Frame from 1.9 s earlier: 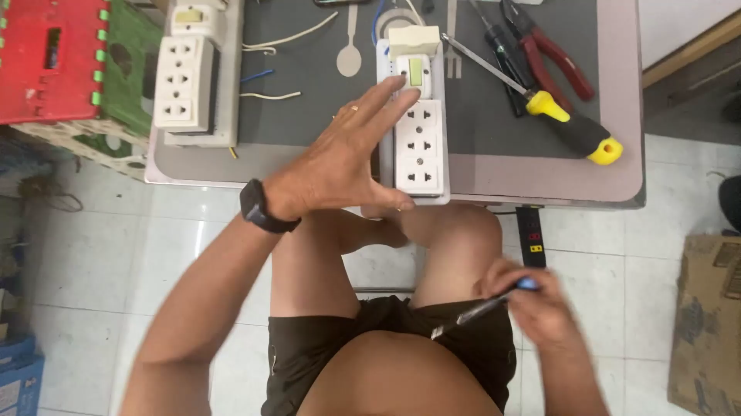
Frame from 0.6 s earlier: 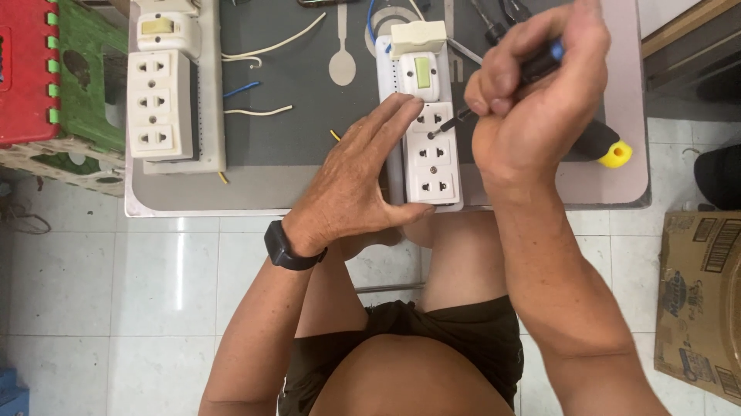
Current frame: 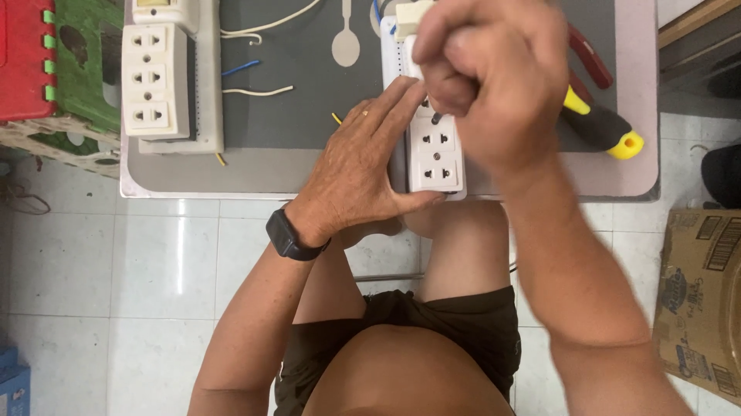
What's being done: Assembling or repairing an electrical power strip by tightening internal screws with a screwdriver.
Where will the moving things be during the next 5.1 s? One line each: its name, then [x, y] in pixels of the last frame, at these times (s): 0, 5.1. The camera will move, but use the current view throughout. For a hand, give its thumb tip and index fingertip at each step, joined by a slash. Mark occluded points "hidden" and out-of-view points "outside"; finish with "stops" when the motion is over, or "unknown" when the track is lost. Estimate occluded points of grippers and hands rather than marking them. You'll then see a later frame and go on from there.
left hand: [442, 198]/[420, 86] [428, 204]/[411, 89]

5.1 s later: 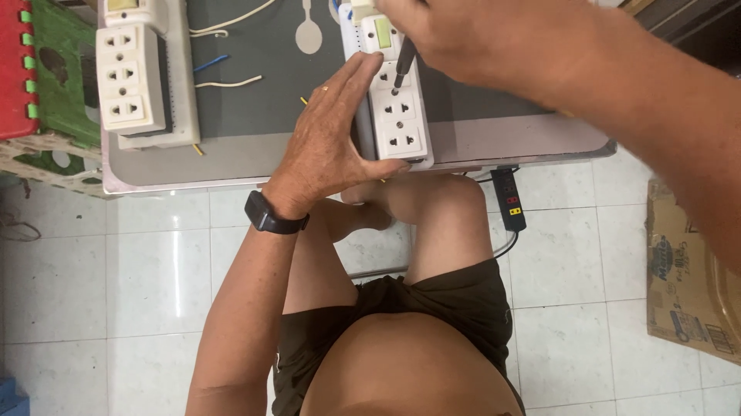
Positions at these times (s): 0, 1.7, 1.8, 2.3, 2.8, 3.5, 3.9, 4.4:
black screwdriver with blue cap: hidden hidden [404, 66] [401, 50] [413, 69] [425, 90] [418, 70] [420, 88]

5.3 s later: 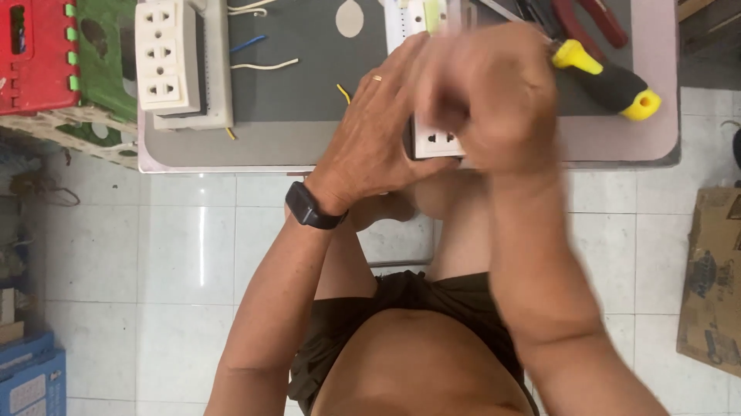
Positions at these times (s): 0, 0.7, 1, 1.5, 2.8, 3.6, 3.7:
black screwdriver with blue cap: hidden [497, 71] [459, 88] [469, 83] [461, 99] [471, 99] [471, 97]
white three-outlet socket cover: [438, 134] [441, 104] stops
right hand: [448, 51]/[433, 122] outside/[492, 32] outside/[488, 48] [471, 14]/[481, 26] [482, 58]/[456, 31] [486, 51]/[468, 28] [494, 58]/[465, 26]

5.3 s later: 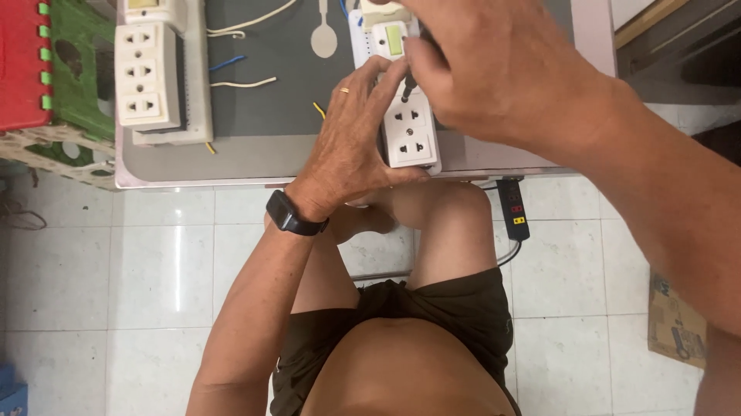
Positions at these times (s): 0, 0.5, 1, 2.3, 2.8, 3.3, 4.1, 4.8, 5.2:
black screwdriver with blue cap: [412, 79] [412, 80] [427, 66] [469, 251] [467, 250] [540, 171] [428, 121] [404, 106] [418, 85]
white three-outlet socket cover: [408, 117] [404, 118] [403, 109] outside [576, 27] stops
left hand: [438, 177]/[405, 58] [431, 179]/[398, 59] [426, 170]/[380, 49] [581, 31]/outside [382, 170]/[368, 57] [395, 191]/[370, 93] [396, 183]/[381, 115] [394, 181]/[382, 121] [394, 183]/[383, 121]
right hand: [435, 38]/[428, 34] [428, 28]/[400, 16] [432, 20]/[428, 3] [495, 237]/[483, 235] [489, 229]/[475, 230] [572, 140]/[563, 127] [431, 87]/[429, 79] [419, 74]/[385, 49] [386, 89]/[384, 60]

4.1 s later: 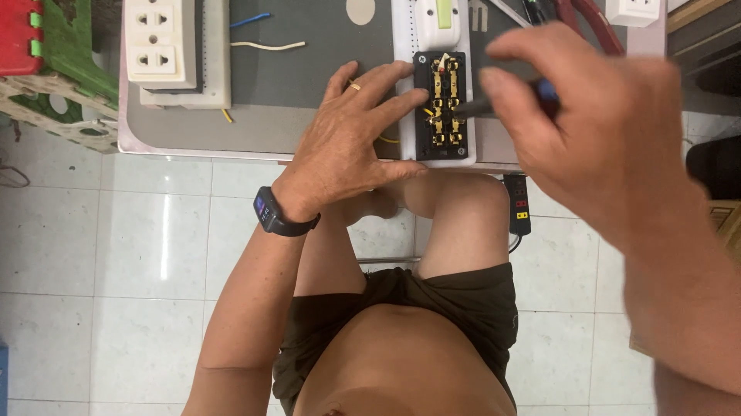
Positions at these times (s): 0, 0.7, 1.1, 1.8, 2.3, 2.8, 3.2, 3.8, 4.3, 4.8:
black screwdriver with blue cap: [489, 105] [466, 85] [491, 62] [492, 57] [493, 59] [528, 94] [534, 95] [524, 94] [512, 91] [518, 89]
right hand: [499, 66]/[498, 57] [491, 49]/[454, 16] [452, 64]/[455, 29] [493, 50]/[461, 19] [491, 38]/[461, 7] [547, 50]/[582, 59] [548, 47]/[543, 8] [538, 47]/[533, 13] [532, 80]/[486, 47] [544, 72]/[533, 62]

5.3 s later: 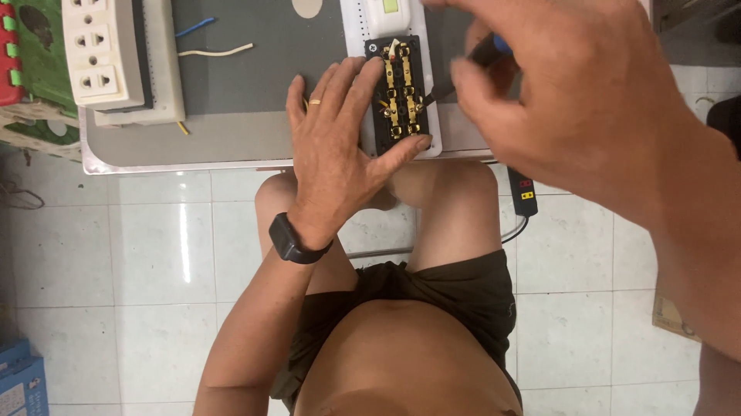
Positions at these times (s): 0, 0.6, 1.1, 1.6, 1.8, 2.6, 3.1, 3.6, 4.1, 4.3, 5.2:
black screwdriver with blue cap: [454, 79] [448, 74] [446, 79] [436, 79] [442, 90] [440, 95] [462, 87] [465, 95] [449, 89] [464, 96] [440, 94]
left hand: [427, 138]/[377, 63] [428, 136]/[387, 70] [427, 139]/[395, 73] [430, 141]/[402, 82] [420, 132]/[400, 82] [412, 133]/[388, 84] [400, 131]/[375, 85] [387, 128]/[361, 88] [389, 122]/[366, 84] stops
right hand: [488, 55]/[454, 34] [477, 50]/[466, 47] [448, 69]/[433, 44] [457, 31]/[488, 55] [468, 66]/[506, 86] [508, 68]/[519, 75] [514, 61]/[509, 50] [471, 91]/[519, 93] [485, 57]/[504, 63] [470, 88]/[539, 94] [435, 102]/[513, 87]

